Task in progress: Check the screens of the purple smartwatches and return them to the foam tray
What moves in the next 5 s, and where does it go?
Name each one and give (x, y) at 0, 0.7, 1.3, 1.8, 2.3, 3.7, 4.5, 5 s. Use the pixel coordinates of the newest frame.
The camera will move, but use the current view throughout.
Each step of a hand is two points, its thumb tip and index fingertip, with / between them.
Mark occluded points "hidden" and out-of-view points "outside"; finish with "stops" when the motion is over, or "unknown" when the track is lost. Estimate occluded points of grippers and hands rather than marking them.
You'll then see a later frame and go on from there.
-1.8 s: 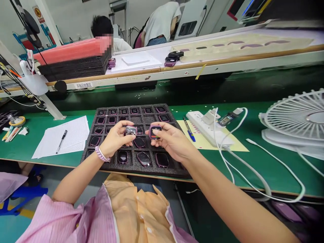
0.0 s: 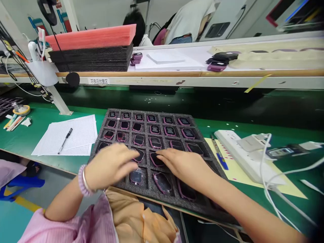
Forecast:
purple smartwatch: (125, 126) (124, 123) (143, 121) (141, 126) stops
purple smartwatch: (137, 127) (138, 123) (156, 126) (156, 127) (158, 128) (160, 130) (162, 130) (162, 130)
left hand: (137, 165)/(136, 158) (127, 126)/(126, 122) (146, 124)/(145, 119) (145, 131)/(142, 121) (145, 131)/(144, 121) (143, 131)/(142, 121) (145, 132)/(143, 122) (146, 132)/(144, 121)
right hand: (159, 154)/(155, 155) (137, 126)/(141, 122) (153, 128)/(151, 120) (158, 132)/(149, 123) (160, 133)/(151, 124) (161, 135)/(153, 125) (163, 136)/(155, 125) (163, 135)/(155, 125)

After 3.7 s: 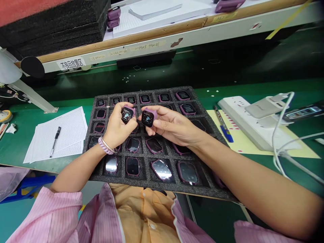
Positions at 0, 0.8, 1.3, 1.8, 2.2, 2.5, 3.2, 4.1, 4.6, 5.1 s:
purple smartwatch: (127, 115) (128, 115) (128, 116) (128, 114) (119, 99) (114, 83) (113, 47) (130, 101) (132, 107) (131, 109)
purple smartwatch: (148, 118) (155, 119) (154, 119) (152, 114) (139, 99) (125, 80) (145, 29) (149, 109) (153, 115) (152, 117)
left hand: (133, 118)/(130, 107) (135, 119)/(132, 108) (136, 120)/(133, 107) (137, 114)/(131, 107) (115, 94)/(120, 86) (109, 80)/(115, 69) (106, 58)/(115, 21) (132, 109)/(132, 88) (136, 114)/(133, 98) (136, 112)/(134, 99)
right hand: (151, 123)/(143, 110) (154, 123)/(145, 110) (154, 122)/(144, 110) (151, 113)/(142, 106) (143, 85)/(137, 90) (132, 63)/(127, 72) (151, 8)/(142, 21) (152, 112)/(146, 90) (146, 112)/(146, 98) (150, 119)/(147, 99)

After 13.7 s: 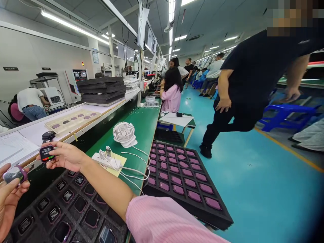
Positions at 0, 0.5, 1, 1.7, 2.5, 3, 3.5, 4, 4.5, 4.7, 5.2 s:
purple smartwatch: hidden hidden (8, 177) (9, 181) (22, 176) outside outside outside outside stops
purple smartwatch: (47, 153) (46, 153) (41, 157) (34, 168) (38, 166) (1, 155) outside (2, 153) (5, 153) (7, 153) (11, 150)
right hand: (47, 155)/(43, 147) (48, 160)/(42, 147) (43, 167)/(37, 152) (31, 180)/(31, 160) (31, 178)/(33, 159) (6, 166)/outside outside (5, 165)/outside (8, 163)/(1, 147) (8, 163)/(1, 147) (13, 159)/(5, 145)

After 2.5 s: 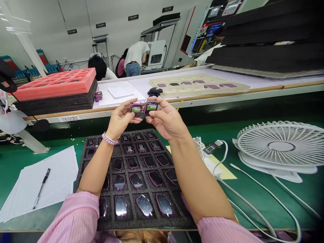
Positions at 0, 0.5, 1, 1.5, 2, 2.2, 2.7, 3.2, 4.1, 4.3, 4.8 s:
purple smartwatch: (136, 109) (122, 88) (122, 77) (117, 87) stops
purple smartwatch: (151, 108) (138, 84) (141, 72) (130, 85) (129, 86) stops
left hand: (135, 114)/(136, 99) (121, 95)/(122, 76) (124, 87)/(122, 64) (120, 95)/(117, 79) (117, 95)/(114, 81) (117, 95)/(114, 81) stops
right hand: (146, 114)/(148, 100) (139, 94)/(135, 76) (136, 87)/(134, 62) (128, 96)/(127, 80) (129, 95)/(127, 81) (129, 95)/(127, 81) (131, 94)/(129, 81) (130, 95)/(128, 82) (129, 96)/(127, 82) (129, 96)/(127, 82) (130, 94)/(127, 82)

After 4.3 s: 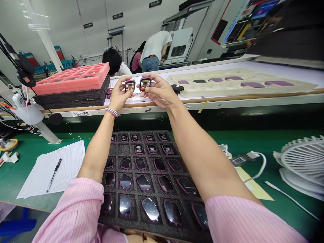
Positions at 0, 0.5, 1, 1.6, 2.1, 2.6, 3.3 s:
purple smartwatch: (130, 86) (129, 85) (130, 85) (130, 84) (113, 92) (83, 108) (111, 148)
purple smartwatch: (145, 84) (145, 85) (146, 85) (146, 82) (157, 93) (176, 113) (127, 151)
right hand: (143, 93)/(143, 77) (145, 90)/(142, 78) (145, 90)/(143, 78) (141, 86)/(143, 77) unknown

